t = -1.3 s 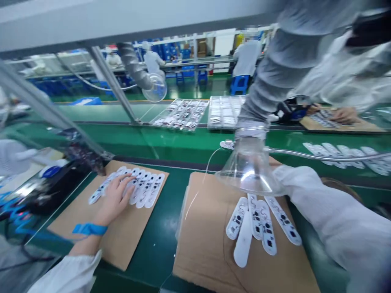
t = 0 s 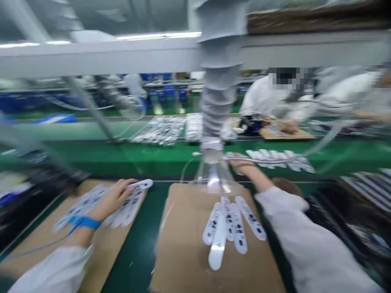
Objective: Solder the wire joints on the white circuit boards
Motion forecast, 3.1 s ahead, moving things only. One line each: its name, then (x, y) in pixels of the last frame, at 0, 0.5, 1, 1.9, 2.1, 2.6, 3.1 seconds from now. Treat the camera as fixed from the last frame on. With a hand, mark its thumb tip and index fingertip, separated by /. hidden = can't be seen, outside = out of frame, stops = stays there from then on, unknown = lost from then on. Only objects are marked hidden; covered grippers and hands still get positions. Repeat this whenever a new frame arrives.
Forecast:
white oval circuit board: (139, 186) (25, 254) (10, 287) (18, 278) stops
left hand: (135, 188)/(140, 183) (83, 215)/(70, 230) (69, 243)/(72, 226) (73, 191)/(61, 191) (79, 183)/(67, 189) (76, 185)/(71, 190) (89, 210)/(98, 199)

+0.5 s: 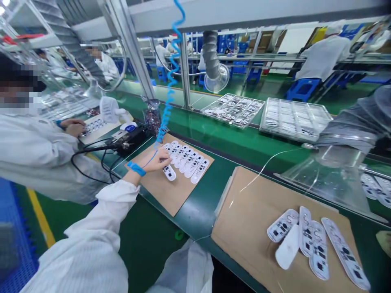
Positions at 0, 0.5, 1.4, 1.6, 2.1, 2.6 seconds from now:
white oval circuit board: (167, 170) (155, 185) (161, 182) stops
left hand: (173, 161)/(163, 166) (161, 175)/(162, 164) (162, 140)/(155, 137) (165, 136)/(157, 137) (163, 137)/(159, 139) (172, 159)/(175, 153)

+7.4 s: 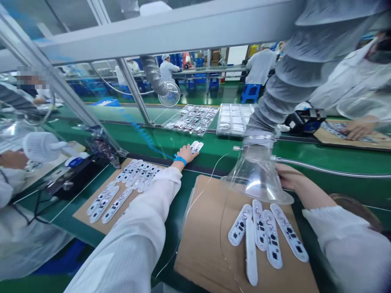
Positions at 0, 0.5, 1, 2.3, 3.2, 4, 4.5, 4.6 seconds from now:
few white circuit boards: (195, 148) (194, 149) (145, 202) (126, 206) (124, 211) stops
stack of white circuit boards: hidden outside (233, 269) (172, 227) (169, 255) (208, 211) (216, 218) (218, 216)
left hand: (197, 153)/(190, 146) (197, 154)/(190, 147) (149, 214)/(139, 200) (139, 228)/(146, 211) (109, 220)/(118, 210) (214, 222)/(212, 210) (207, 230)/(225, 231) (208, 233)/(228, 239)

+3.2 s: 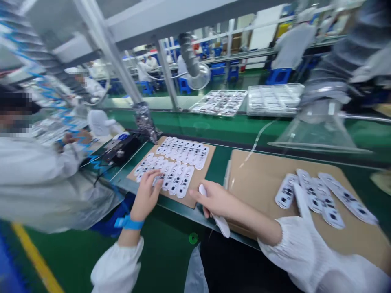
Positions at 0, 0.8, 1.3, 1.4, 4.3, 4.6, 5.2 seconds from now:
bunch of white circuit boards: (315, 197) (320, 199) (315, 194) (311, 193) (303, 191) (303, 191) (296, 189)
stack of white circuit boards: (215, 213) (245, 183) (259, 186) (261, 184) stops
white oval circuit board: (202, 157) (202, 157) (202, 157) (202, 157) (203, 159) (209, 158) (241, 176)
left hand: (162, 179)/(164, 175) (259, 187)/(252, 180) (256, 190)/(278, 188) (258, 192)/(284, 194) (205, 167)/(197, 166) (210, 165)/(200, 162) (234, 172)/(232, 171)
right hand: (187, 189)/(195, 195) (305, 222)/(300, 212) (317, 205)/(308, 194) (315, 208)/(306, 196) unknown

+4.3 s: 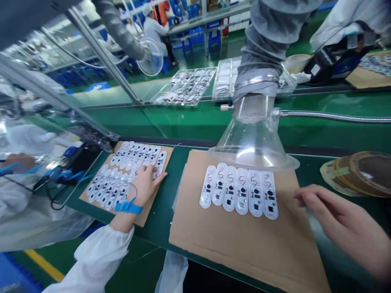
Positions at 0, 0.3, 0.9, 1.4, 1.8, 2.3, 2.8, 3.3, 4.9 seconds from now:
stack of white circuit boards: (208, 186) (208, 186) (208, 186) (209, 186) (210, 187) (211, 182) stops
white oval circuit board: (160, 164) (167, 162) (196, 182) (203, 177) (203, 180) (204, 181) (205, 178) (205, 179) (213, 171)
left hand: (163, 172)/(156, 172) (164, 171)/(156, 169) (185, 178)/(186, 176) (201, 183)/(198, 178) (197, 189)/(196, 186) (211, 203)/(214, 192) (220, 205)/(226, 196) (228, 210)/(235, 204) (195, 175)/(194, 178)

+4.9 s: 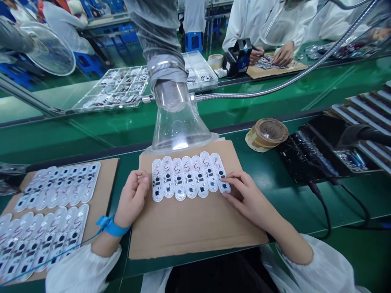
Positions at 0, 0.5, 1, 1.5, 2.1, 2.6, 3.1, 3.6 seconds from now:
black soldering iron: (373, 137) (373, 137) (312, 171) (269, 180) (266, 181) (264, 180) (260, 181) (266, 171)
thin solder wire: (145, 175) (176, 172) (185, 169) (186, 171) (190, 172) (187, 170) (189, 172) (182, 168)
left hand: (146, 177)/(148, 180) (178, 172)/(177, 172) (183, 171)/(183, 174) (181, 171)/(181, 174) (185, 173)/(185, 176) (181, 172)/(181, 174) (184, 173)/(184, 174) (177, 170)/(177, 170)

